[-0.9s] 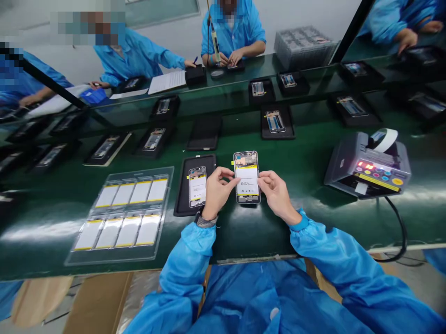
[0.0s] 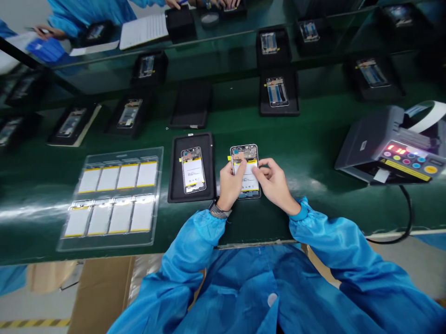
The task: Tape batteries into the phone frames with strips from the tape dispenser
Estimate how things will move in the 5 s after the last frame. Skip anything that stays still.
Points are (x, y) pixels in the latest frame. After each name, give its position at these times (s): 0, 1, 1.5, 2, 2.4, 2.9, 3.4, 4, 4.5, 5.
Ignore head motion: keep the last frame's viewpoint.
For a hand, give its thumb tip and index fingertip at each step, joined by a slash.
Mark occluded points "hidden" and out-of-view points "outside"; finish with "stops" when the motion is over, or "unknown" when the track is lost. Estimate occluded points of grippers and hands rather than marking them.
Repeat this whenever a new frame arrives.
open phone frame: (245, 171) (252, 173) (252, 174) (250, 175) (253, 175) (253, 176) (253, 177) (249, 174) (253, 172) (256, 169)
white battery with yellow edges: (246, 175) (252, 179) (252, 179) (251, 181) (254, 181) (254, 183) (254, 183) (251, 178) (255, 175) (257, 172)
small white tape strip: (381, 175) (381, 175) (381, 175) (381, 175) (381, 175) (381, 175) (381, 175) (382, 176) (378, 175) (302, 188)
left hand: (248, 160)/(246, 164) (255, 165)/(253, 167) (256, 165)/(253, 169) (254, 164)/(252, 168) (256, 165)/(254, 166) (257, 165)/(255, 167) (258, 166)/(255, 172) (255, 164)/(252, 164) (260, 172)/(255, 164) (260, 170)/(256, 163)
right hand: (252, 167)/(256, 166) (256, 166)/(256, 172) (257, 165)/(259, 175) (255, 165)/(262, 177) (257, 165)/(258, 170) (258, 167)/(260, 170) (260, 167)/(261, 172) (370, 171)/(366, 180) (382, 173)/(383, 183) (307, 189)/(305, 191)

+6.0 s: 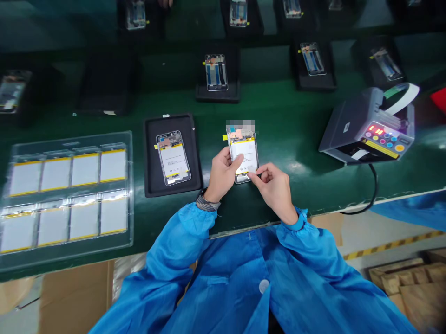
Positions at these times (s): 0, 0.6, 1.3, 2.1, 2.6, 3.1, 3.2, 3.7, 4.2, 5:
open phone frame: (244, 154) (237, 152) (94, 84) (52, 83) stops
white battery with yellow edges: (245, 158) (238, 154) (95, 90) (52, 87) stops
open phone frame: (216, 71) (216, 71) (216, 71) (202, 76) (198, 79) (211, 62) (219, 72) (234, 140) (236, 141) (239, 155)
white battery with yellow edges: hidden hidden hidden (22, 166) (7, 229) outside outside (228, 141) (235, 144) (239, 162)
left hand: (247, 154)/(242, 148) (239, 151)/(236, 141) (98, 74)/(88, 76) (32, 170)/(28, 172) (36, 225)/(29, 229) outside outside (226, 138)/(218, 135) (232, 142)/(219, 138) (243, 144)/(239, 149)
right hand: (251, 173)/(258, 173) (238, 165)/(249, 161) (209, 89)/(210, 95) (214, 80)/(219, 75) (208, 77)/(207, 79) (222, 69)/(226, 68) (229, 85)/(231, 81) (246, 147)/(244, 142) (249, 151)/(246, 145) (244, 151)/(245, 151)

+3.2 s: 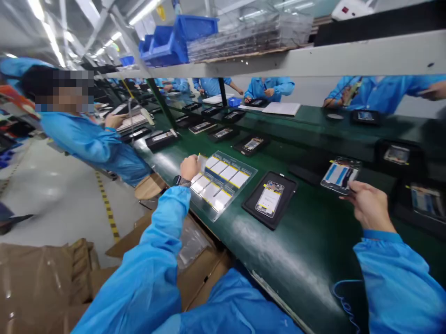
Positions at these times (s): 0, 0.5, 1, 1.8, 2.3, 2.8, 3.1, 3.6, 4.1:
open phone frame: (341, 174) (333, 217) (333, 219) (329, 230) (331, 234) (333, 234) (334, 235) (334, 236) (335, 238)
white battery with yellow edges: (201, 162) (323, 214) (328, 220) (324, 236) (326, 240) (327, 241) (328, 241) stops
left hand: (203, 162)/(203, 163) (326, 211)/(316, 206) (327, 217)/(315, 208) (335, 226)/(326, 228) (338, 230)/(327, 232) (338, 232)/(328, 230) (339, 232)/(328, 232) stops
right hand: (344, 184)/(347, 183) (340, 228)/(336, 225) (341, 233)/(337, 229) (336, 231)/(333, 233) (337, 230)/(334, 239) (342, 231)/(341, 247) (342, 231)/(345, 250) (340, 232)/(343, 250) (341, 234)/(340, 247)

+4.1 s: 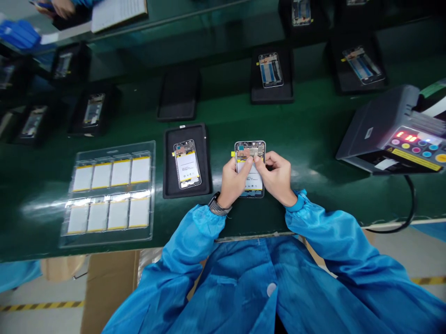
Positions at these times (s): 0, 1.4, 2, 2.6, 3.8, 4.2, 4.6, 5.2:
open phone frame: (250, 169) (245, 170) (251, 169) (248, 162) (248, 162) (248, 162) (248, 163) (244, 161)
white battery with yellow edges: (251, 174) (246, 173) (252, 172) (249, 166) (249, 166) (249, 166) (249, 167) (245, 165)
small white tape strip: (385, 164) (386, 164) (347, 168) (264, 179) (259, 181) (260, 180) (258, 180) (278, 169)
left hand: (254, 158)/(251, 161) (247, 153)/(247, 155) (257, 163)/(254, 157) (251, 159)/(249, 151) (251, 159)/(249, 151) (250, 159)/(248, 151) (250, 159)/(248, 151) (243, 156)/(243, 151)
right hand: (254, 158)/(260, 168) (384, 166)/(380, 172) (347, 172)/(346, 177) (265, 181)/(270, 188) (261, 181)/(267, 188) (260, 180)/(269, 187) (257, 175)/(266, 180) (274, 166)/(278, 168)

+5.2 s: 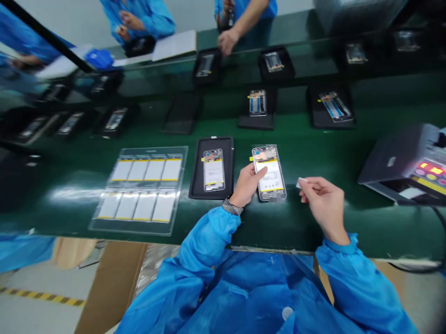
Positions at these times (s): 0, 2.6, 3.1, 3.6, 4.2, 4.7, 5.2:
open phone frame: (268, 172) (164, 113) (163, 111) (219, 123) (283, 183) stops
white battery with yellow edges: (269, 175) (163, 116) (162, 114) (218, 128) (284, 187) stops
small white tape strip: (301, 183) (291, 167) (299, 163) (342, 189) (360, 214) (359, 208) (362, 210)
black tray: (183, 113) (183, 113) (162, 108) (220, 125) (279, 183) stops
black tray with phone frame: (257, 106) (257, 106) (257, 106) (257, 106) (257, 106) (233, 107) hidden
left hand: (270, 166)/(267, 163) (166, 109)/(159, 112) (153, 110)/(150, 111) (201, 127)/(199, 128) (255, 167)/(254, 172) (220, 107)/(216, 111) unknown
right hand: (298, 179)/(300, 183) (292, 170)/(294, 171) (299, 166)/(299, 167) (345, 190)/(343, 191) (364, 216)/(360, 213) (362, 210)/(361, 212) (366, 211)/(364, 212)

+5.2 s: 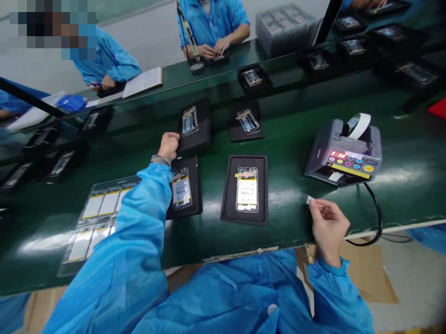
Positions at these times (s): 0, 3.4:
small white tape strip: (310, 200) (317, 237)
right hand: (310, 200)/(314, 202) (324, 243)/(313, 233)

